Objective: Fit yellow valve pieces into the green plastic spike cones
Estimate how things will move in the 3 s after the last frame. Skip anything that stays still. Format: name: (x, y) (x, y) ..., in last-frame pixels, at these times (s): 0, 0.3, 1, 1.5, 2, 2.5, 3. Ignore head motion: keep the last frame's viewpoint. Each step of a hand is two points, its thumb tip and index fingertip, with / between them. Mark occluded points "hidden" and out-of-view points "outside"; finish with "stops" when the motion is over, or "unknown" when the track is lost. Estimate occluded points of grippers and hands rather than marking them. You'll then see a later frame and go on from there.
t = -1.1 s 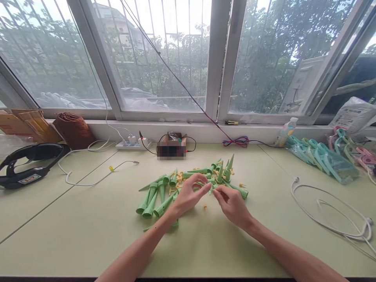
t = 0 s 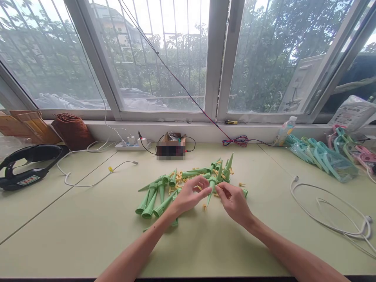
left hand: (213, 188)/(210, 190) (213, 190)/(212, 188) (212, 192)/(213, 186) (213, 191)/(212, 187) (207, 179)/(203, 192) (206, 178)/(205, 199) (206, 177)/(207, 195)

